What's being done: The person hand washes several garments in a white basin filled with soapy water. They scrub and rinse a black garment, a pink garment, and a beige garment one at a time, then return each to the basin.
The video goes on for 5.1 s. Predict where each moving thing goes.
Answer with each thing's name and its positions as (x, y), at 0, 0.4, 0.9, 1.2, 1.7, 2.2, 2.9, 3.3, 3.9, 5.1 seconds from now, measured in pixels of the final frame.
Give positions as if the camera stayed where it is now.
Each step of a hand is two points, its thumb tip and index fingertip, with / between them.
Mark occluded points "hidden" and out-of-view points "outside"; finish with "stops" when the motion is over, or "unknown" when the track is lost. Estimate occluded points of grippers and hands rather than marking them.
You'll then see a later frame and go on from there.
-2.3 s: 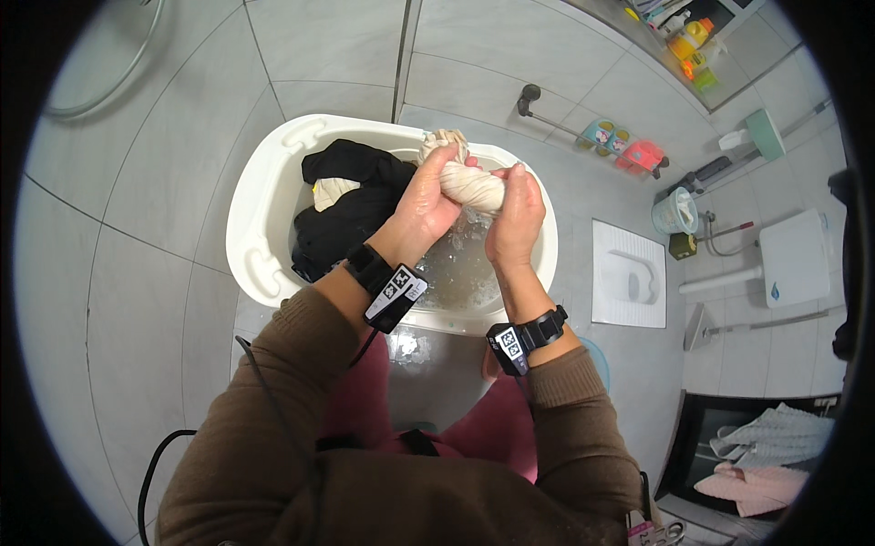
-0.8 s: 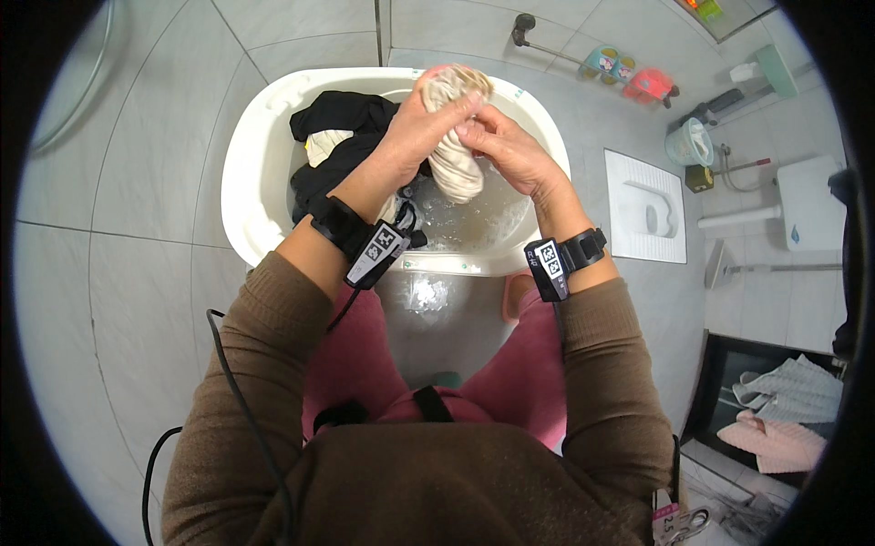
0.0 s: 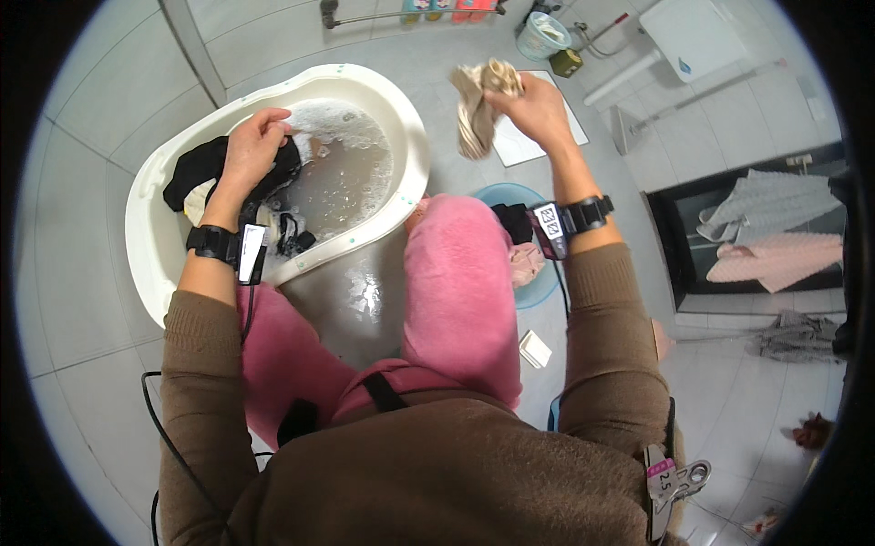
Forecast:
beige garment: (481, 102) (518, 249) stops
long black garment: (273, 171) (273, 171) (273, 171) (215, 206) (233, 199) (241, 196) (210, 176) (175, 168) (259, 180) (257, 216)
left hand: (282, 126)/(286, 117) (290, 148)/(294, 144) (221, 159)/(221, 155) (197, 195)/(195, 194) (207, 218)/(202, 213) (256, 243)/(247, 185) (186, 175)/(182, 155) (145, 185)/(135, 160) (236, 197)/(232, 159) (232, 194)/(223, 182)
right hand: (489, 95)/(501, 89) (545, 204)/(551, 197) (341, 124)/(342, 118) (277, 220)/(278, 207) (267, 224)/(270, 197) (274, 224)/(289, 209) (224, 195)/(218, 162) (250, 125)/(238, 108) (324, 175)/(318, 156) (280, 215)/(290, 191)

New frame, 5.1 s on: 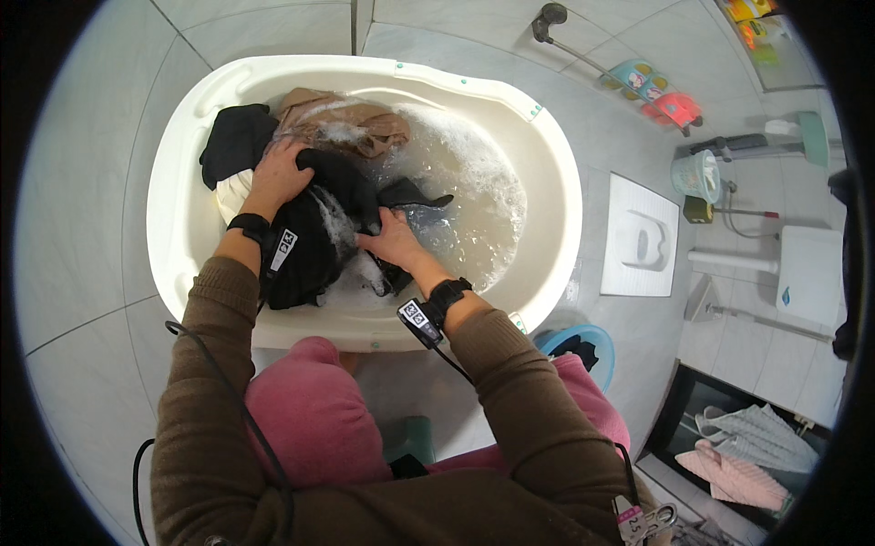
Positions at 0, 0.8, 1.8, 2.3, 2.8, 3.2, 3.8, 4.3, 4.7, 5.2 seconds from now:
long black garment: (328, 218) (328, 217) (343, 217) (348, 209) (347, 213) (347, 217) (348, 218) (350, 213) (337, 216) (338, 217)
left hand: (309, 171)/(305, 145) (368, 299)/(359, 293) (393, 187)/(421, 213) (377, 192)/(373, 190) (390, 201)/(414, 220) (406, 211)/(416, 210) (391, 206)/(409, 224) (413, 209)/(412, 207) (385, 208)/(402, 223) (396, 205)/(408, 209)
right hand: (358, 238)/(383, 207) (474, 210)/(482, 197) (402, 220)/(408, 224) (450, 193)/(465, 196) (397, 230)/(405, 228) (416, 187)/(427, 195) (414, 225)/(413, 230) (451, 202)/(461, 214) (421, 233)/(436, 226) (417, 205)/(419, 217)

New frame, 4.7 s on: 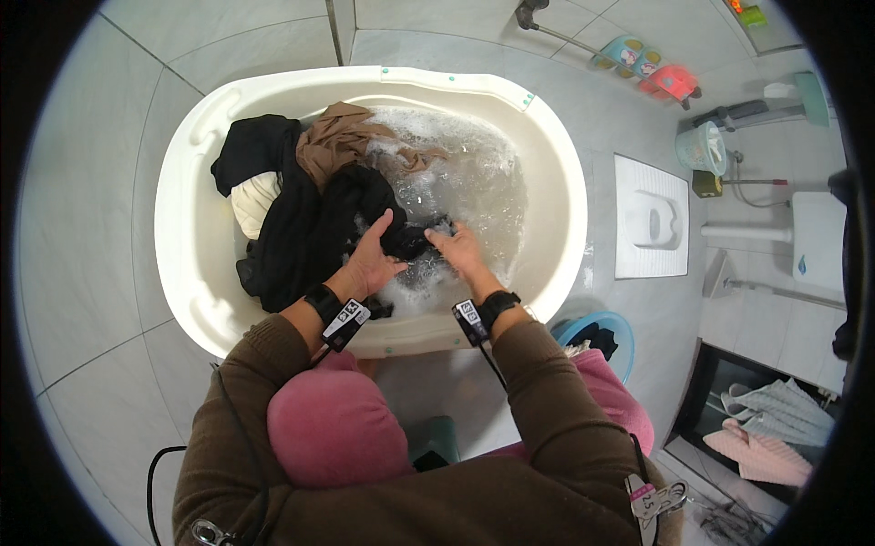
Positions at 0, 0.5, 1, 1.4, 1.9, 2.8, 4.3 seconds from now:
long black garment: (346, 221) (345, 222) (349, 216) (397, 212) (356, 241) (341, 220) (334, 231)
left hand: (390, 209)/(409, 222) (401, 205)/(412, 208) (442, 210)/(434, 198) (373, 239)/(388, 202) (410, 223)/(407, 255) (362, 186)/(377, 199) (372, 194)/(393, 213)
right hand: (429, 230)/(443, 222) (419, 203)/(423, 214) (444, 224)/(461, 200) (518, 202)/(514, 209) (448, 209)/(467, 202) (489, 187)/(502, 197) (360, 234)/(381, 246)

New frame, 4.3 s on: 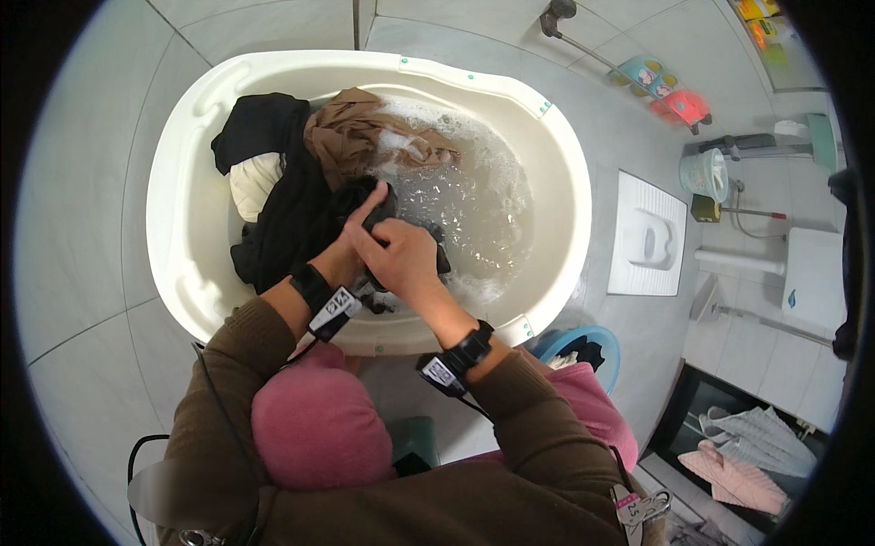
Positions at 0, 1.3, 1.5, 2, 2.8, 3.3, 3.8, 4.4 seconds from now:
long black garment: (335, 221) (367, 207) (363, 192) (367, 190) (349, 218) (352, 220) (345, 211) (353, 214)
left hand: (378, 187)/(397, 208) (383, 178)/(395, 179) (368, 163)/(381, 155) (333, 170)/(349, 161) (403, 193)/(425, 213) (415, 214)/(423, 216) (391, 191)/(404, 208) (401, 206)/(398, 206)
right hand: (363, 227)/(383, 241) (439, 177)/(446, 189) (425, 220)/(457, 206) (476, 227)/(484, 198) (421, 242)/(434, 227) (441, 188)/(452, 192) (434, 219)/(443, 208) (422, 185)/(430, 193)

